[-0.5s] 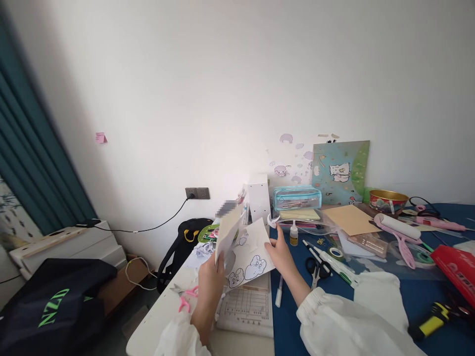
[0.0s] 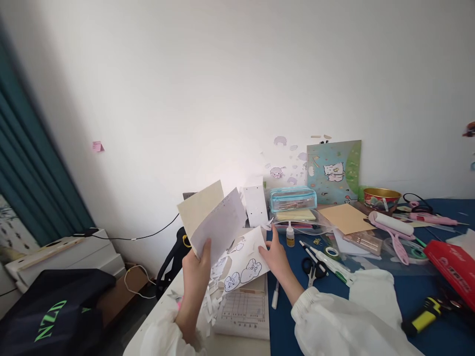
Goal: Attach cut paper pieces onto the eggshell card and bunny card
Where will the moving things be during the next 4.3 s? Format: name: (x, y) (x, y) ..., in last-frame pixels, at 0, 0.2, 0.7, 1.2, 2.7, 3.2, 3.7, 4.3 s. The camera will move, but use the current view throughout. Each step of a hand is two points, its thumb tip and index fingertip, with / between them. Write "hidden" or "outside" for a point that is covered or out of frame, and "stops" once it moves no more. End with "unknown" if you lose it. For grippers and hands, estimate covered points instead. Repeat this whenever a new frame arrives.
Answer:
cream and white illustrated paper sheets: (212, 220) (207, 212) (318, 187) (334, 225) (329, 226) stops
cut backing sheet with bunny stickers: (243, 261) (244, 262) hidden hidden (239, 240) (240, 240) (240, 244) (225, 232)
purple crescent moon cutout: (269, 224) (269, 226) hidden hidden (251, 227) (252, 227) (256, 227) (258, 225)
left hand: (211, 239)/(212, 247) (206, 229)/(207, 229) (298, 204)/(306, 195) (318, 215)/(317, 205) (232, 247)/(240, 253) (233, 248)/(242, 254) (228, 247)/(232, 253) (220, 240)/(222, 238)

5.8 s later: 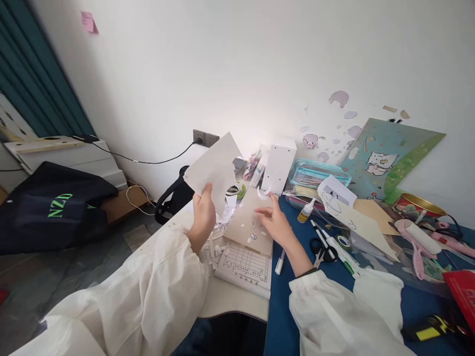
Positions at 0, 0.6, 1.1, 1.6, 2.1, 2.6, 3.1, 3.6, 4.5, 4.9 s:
cut backing sheet with bunny stickers: (214, 170) (207, 168) (220, 165) (269, 193) (283, 177) (288, 175) hidden hidden (282, 114) (262, 118)
purple crescent moon cutout: (265, 192) (274, 185) (289, 179) (298, 182) (303, 177) (307, 180) hidden hidden (346, 130) (287, 145)
small white paper scrap with drawing: hidden hidden hidden (259, 174) (262, 166) (273, 165) (384, 194) (441, 231) hidden hidden
left hand: (208, 184)/(205, 178) (203, 182)/(198, 177) (218, 186)/(216, 177) (257, 230)/(266, 194) (259, 197)/(263, 183) (273, 185)/(264, 180) (371, 184)/(366, 183) (414, 178)/(414, 171) (265, 137)/(234, 114) (249, 136)/(254, 122)
right hand: (258, 216)/(265, 191) (265, 201)/(275, 186) (276, 191)/(286, 179) (281, 192)/(292, 178) (285, 192)/(296, 174) (287, 191)/(299, 177) unknown

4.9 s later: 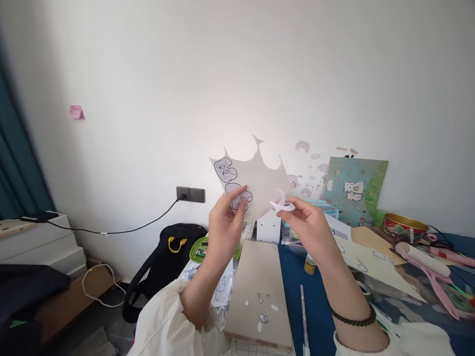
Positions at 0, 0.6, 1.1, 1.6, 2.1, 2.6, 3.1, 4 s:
cut backing sheet with bunny stickers: (254, 184) (266, 188) (276, 190) (275, 187) (275, 186) (274, 186) (273, 201) (270, 202)
purple crescent moon cutout: (283, 206) (283, 212) (285, 214) (285, 212) (286, 213) (285, 213) (344, 189) (349, 168)
left hand: (244, 202)/(247, 188) (257, 209)/(256, 185) (265, 220)/(268, 190) (269, 216)/(262, 185) (270, 217)/(263, 185) (266, 216)/(260, 184) (252, 202)/(248, 189) (235, 195)/(223, 181)
right hand: (276, 207)/(273, 207) (270, 222)/(278, 220) (270, 224)/(279, 220) (271, 219)/(278, 220) (272, 218)/(279, 218) (272, 218)/(278, 219) (351, 188)/(347, 191) (316, 196)/(343, 170)

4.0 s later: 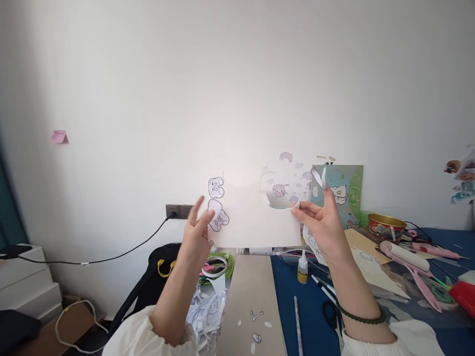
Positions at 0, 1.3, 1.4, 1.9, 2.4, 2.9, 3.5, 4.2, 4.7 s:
cut backing sheet with bunny stickers: (254, 215) (262, 253) (263, 253) (266, 258) (264, 258) (263, 254) (263, 251) (273, 273) (272, 272)
purple crescent moon cutout: (320, 178) (275, 220) (277, 221) (276, 226) (271, 225) (270, 227) (267, 232) (280, 249) (281, 246)
left hand: (220, 210)/(210, 198) (255, 226)/(254, 226) (256, 227)/(255, 228) (256, 228)/(256, 226) (255, 226)/(257, 225) (253, 224)/(255, 223) (254, 226)/(256, 227) (260, 242)/(262, 255) (260, 243)/(258, 249)
right hand: (293, 206)/(318, 180) (271, 225)/(278, 223) (274, 225)/(278, 224) (268, 233)/(274, 231) (263, 228)/(270, 228) (263, 227)/(267, 224) (269, 217)/(287, 189) (284, 220)/(290, 228) (288, 214)/(287, 225)

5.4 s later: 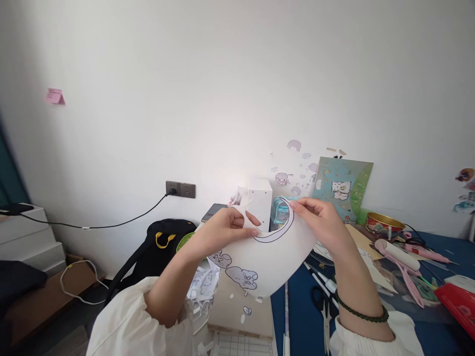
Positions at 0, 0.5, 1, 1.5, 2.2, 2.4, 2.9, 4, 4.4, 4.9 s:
cut backing sheet with bunny stickers: (266, 257) (273, 208) (275, 201) (300, 224) (270, 200) (268, 198) (265, 197) (273, 199) stops
purple crescent moon cutout: (279, 232) (265, 186) (266, 188) (284, 213) (262, 216) (260, 215) (258, 219) (271, 217) (272, 212) (270, 212)
left hand: (264, 229)/(256, 235) (249, 202)/(246, 208) (259, 207)/(256, 207) (246, 208)/(247, 191) (253, 207)/(257, 196) (252, 204)/(256, 193) (249, 205)/(255, 192) (257, 211)/(270, 194) (264, 219)/(270, 192) (262, 217)/(267, 190)
right hand: (290, 201)/(288, 213) (294, 197)/(292, 203) (285, 196)/(283, 191) (313, 206)/(310, 202) (278, 216)/(276, 213) (271, 220)/(272, 215) (270, 221)/(272, 228) (276, 212)/(282, 224) (277, 208)/(285, 222) (275, 209)/(287, 224)

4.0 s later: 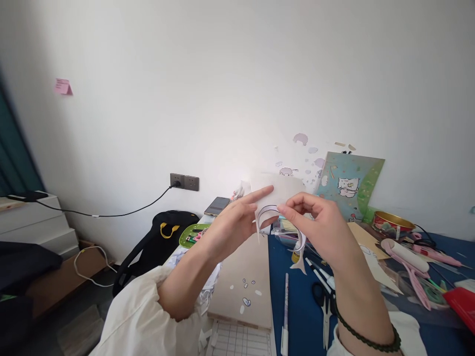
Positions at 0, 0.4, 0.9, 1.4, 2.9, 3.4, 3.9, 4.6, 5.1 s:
cut backing sheet with bunny stickers: (278, 192) (279, 190) (278, 191) (276, 191) (275, 199) (273, 206) stops
purple crescent moon cutout: (275, 210) (276, 205) (274, 205) (273, 206) (270, 222) (264, 229) (263, 230) (263, 242) (270, 243)
left hand: (261, 204)/(275, 187) (268, 212)/(274, 185) (266, 210)/(272, 183) (264, 208)/(269, 182) (268, 222)/(278, 198) (255, 241)/(281, 198) (254, 236)/(280, 199) (255, 234)/(277, 199) (263, 223)/(273, 194)
right hand: (280, 205)/(286, 217) (281, 201)/(290, 216) (280, 202)/(292, 218) (280, 201)/(289, 218) (268, 220)/(272, 225) (268, 221)/(276, 232) (267, 221)/(275, 232) (264, 223)/(275, 235) (267, 235)/(281, 245)

